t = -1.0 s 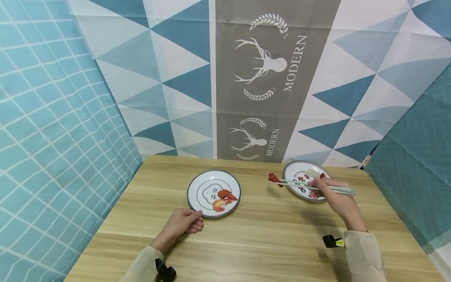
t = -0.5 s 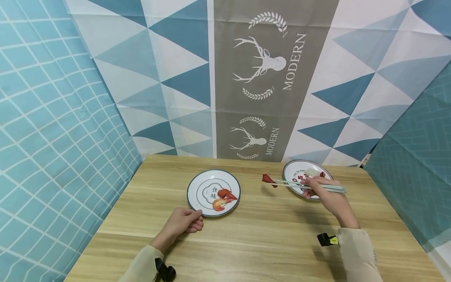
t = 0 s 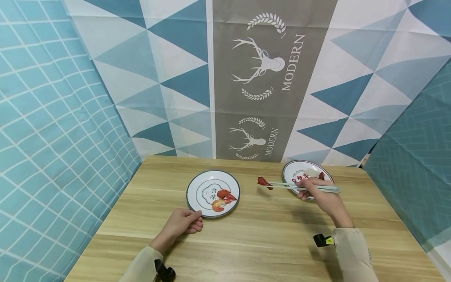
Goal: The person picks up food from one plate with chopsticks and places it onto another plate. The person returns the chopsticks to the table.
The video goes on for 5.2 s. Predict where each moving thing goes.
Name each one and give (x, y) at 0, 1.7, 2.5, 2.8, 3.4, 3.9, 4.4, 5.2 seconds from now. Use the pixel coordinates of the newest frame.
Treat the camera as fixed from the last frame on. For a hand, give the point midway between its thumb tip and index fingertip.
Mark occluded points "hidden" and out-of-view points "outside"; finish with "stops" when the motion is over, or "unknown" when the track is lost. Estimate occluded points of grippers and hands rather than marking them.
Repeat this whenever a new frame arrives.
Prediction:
pale green chopsticks: (300, 186) (286, 184) (280, 183) (278, 183) (274, 184) (270, 184) (266, 185) (263, 188)
red chicken drumstick: (263, 182) (251, 181) (246, 179) (245, 180) (242, 181) (239, 182) (236, 184) (232, 187)
right hand: (298, 184) (284, 182) (278, 180) (276, 180) (272, 181) (268, 183) (264, 184) (259, 186)

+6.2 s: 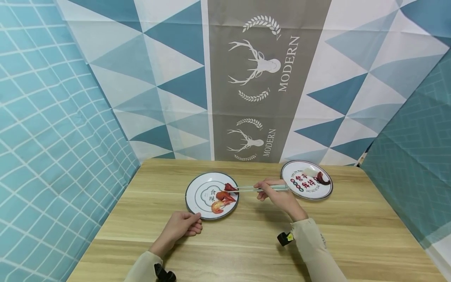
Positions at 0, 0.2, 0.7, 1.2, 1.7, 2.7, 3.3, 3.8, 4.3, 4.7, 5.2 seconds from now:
pale green chopsticks: (257, 189) (257, 189) (253, 189) (257, 188) (267, 188) (293, 186) (306, 186) (319, 187) (335, 189) (347, 191) (354, 188)
right hand: (253, 187) (253, 186) (248, 187) (252, 186) (263, 186) (290, 181) (306, 182) (320, 182) (332, 184) (342, 186) (348, 183)

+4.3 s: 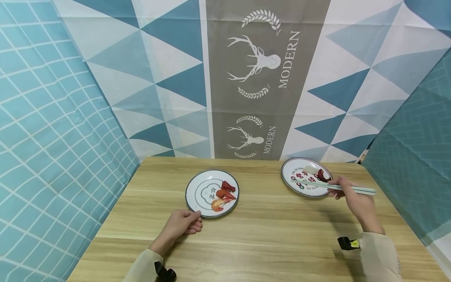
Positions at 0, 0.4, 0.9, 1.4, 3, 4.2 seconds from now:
pale green chopsticks: (336, 187) (348, 189) (355, 186) (356, 187) (350, 186) (345, 186)
right hand: (333, 182) (343, 183) (349, 181) (351, 182) (348, 183) (345, 184)

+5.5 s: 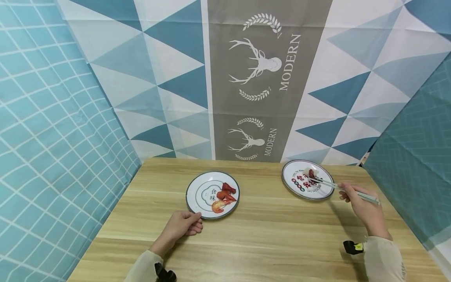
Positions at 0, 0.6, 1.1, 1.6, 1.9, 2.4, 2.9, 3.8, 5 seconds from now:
pale green chopsticks: (342, 189) (339, 188) (335, 188) (330, 185) (329, 185) (328, 185) (327, 186) (318, 186) (316, 186)
curved dark red and black food piece: (312, 176) (308, 175) (304, 175) (298, 174) (296, 174) (295, 173) (290, 175) (279, 178) (277, 176)
right hand: (341, 186) (338, 185) (334, 186) (330, 184) (328, 184) (328, 184) (325, 183) (315, 184) (312, 184)

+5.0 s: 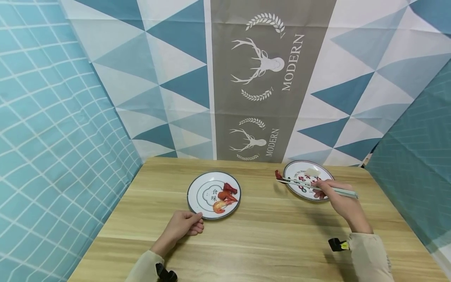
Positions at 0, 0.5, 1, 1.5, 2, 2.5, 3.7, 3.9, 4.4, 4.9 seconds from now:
pale green chopsticks: (318, 187) (316, 186) (312, 187) (307, 187) (303, 187) (298, 187) (290, 187) (288, 187) (284, 187) (281, 187)
curved dark red and black food piece: (279, 177) (278, 177) (275, 178) (270, 179) (266, 180) (263, 181) (254, 181) (252, 182) (249, 182) (247, 182)
right hand: (314, 185) (312, 185) (309, 186) (304, 186) (299, 186) (295, 186) (285, 186) (284, 186) (280, 186) (278, 186)

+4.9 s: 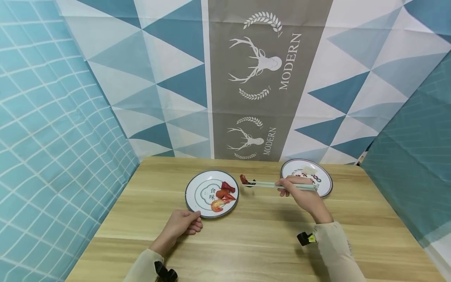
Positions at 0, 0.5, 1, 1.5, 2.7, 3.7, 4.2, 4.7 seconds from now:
pale green chopsticks: (279, 186) (271, 184) (266, 186) (263, 186) (253, 190) (246, 193) (244, 195) (240, 196)
curved dark red and black food piece: (245, 181) (238, 181) (232, 182) (229, 184) (220, 188) (214, 192) (213, 193) (210, 196)
right hand: (276, 184) (268, 184) (262, 185) (259, 186) (249, 189) (243, 192) (240, 193) (238, 195)

